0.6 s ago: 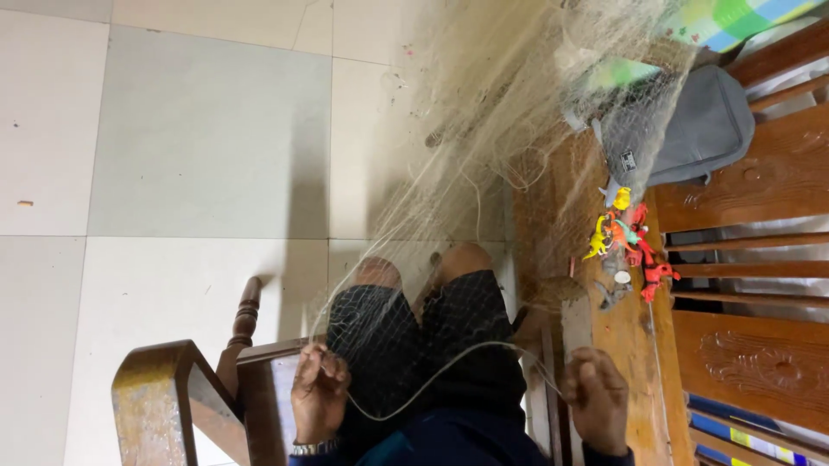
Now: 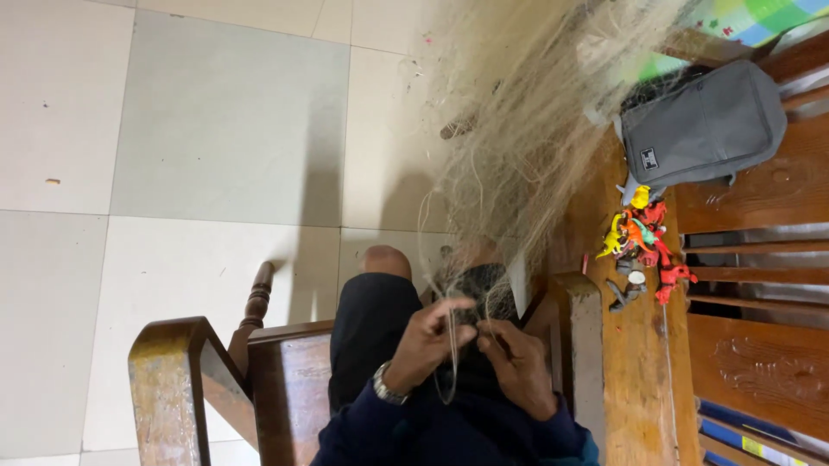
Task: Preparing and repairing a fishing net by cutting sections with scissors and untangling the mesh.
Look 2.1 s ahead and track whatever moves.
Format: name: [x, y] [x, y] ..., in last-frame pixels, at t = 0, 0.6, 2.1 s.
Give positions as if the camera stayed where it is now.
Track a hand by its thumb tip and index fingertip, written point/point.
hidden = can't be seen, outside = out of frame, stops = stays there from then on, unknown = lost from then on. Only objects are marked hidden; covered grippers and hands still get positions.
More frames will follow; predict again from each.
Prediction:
translucent fishing net: [525, 142] [517, 146] [492, 174]
left hand: [469, 325]/[472, 304] [485, 314]/[487, 310] [277, 333]/[297, 327]
right hand: [483, 334]/[480, 322] [479, 333]/[476, 325] [668, 232]/[664, 244]

